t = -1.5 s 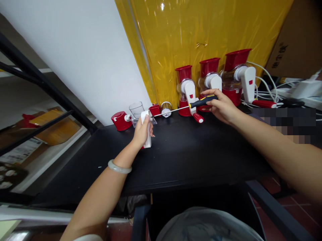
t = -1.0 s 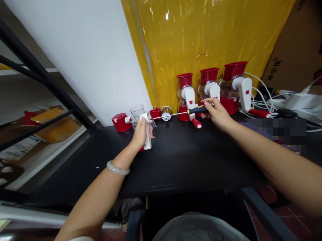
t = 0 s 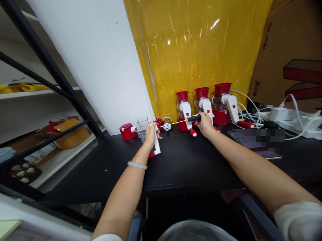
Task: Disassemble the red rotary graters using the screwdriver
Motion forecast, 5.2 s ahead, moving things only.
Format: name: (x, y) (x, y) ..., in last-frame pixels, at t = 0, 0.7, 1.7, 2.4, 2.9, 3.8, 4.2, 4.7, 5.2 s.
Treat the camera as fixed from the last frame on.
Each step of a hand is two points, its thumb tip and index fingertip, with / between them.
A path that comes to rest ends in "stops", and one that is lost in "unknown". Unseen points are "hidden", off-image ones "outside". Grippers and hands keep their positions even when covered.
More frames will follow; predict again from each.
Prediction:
left hand: (156, 121)/(156, 124) (159, 121)/(159, 125) stops
right hand: (199, 111)/(199, 114) (199, 110)/(201, 113) (201, 113)/(199, 115) (207, 107)/(199, 115) (199, 112)/(199, 115) (203, 106)/(198, 115) (198, 113)/(197, 114) (202, 111)/(199, 114) (198, 112)/(197, 114)

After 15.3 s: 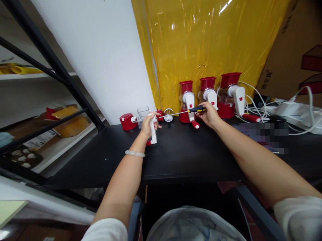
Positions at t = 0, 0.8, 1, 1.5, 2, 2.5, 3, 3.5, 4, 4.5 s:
right hand: (202, 107)/(202, 105) (203, 109)/(201, 106) (203, 109)/(201, 106) (203, 109)/(201, 105) (203, 110)/(203, 104) (204, 112)/(203, 103) (204, 113)/(204, 103) (203, 105)/(201, 105) (196, 102)/(199, 108) (195, 101)/(200, 105)

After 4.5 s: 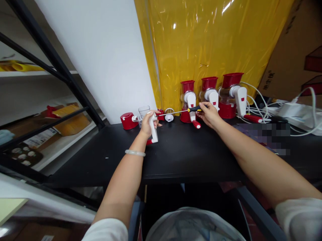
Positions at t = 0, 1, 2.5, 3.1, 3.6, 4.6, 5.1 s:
right hand: (197, 102)/(202, 105) (200, 103)/(201, 102) (200, 100)/(200, 103) (203, 108)/(202, 106) (205, 101)/(205, 101) (202, 103)/(202, 104) (203, 106)/(203, 103)

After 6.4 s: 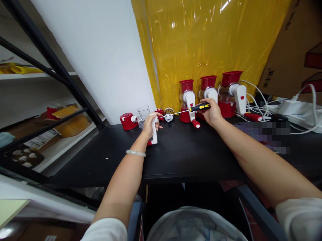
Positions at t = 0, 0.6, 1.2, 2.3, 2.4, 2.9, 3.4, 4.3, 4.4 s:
right hand: (205, 100)/(204, 102) (199, 101)/(202, 104) (202, 104)/(203, 101) (200, 98)/(204, 105) (200, 100)/(203, 105) (202, 105)/(203, 104) (201, 109)/(201, 104) (201, 104)/(201, 102) (202, 104)/(201, 103)

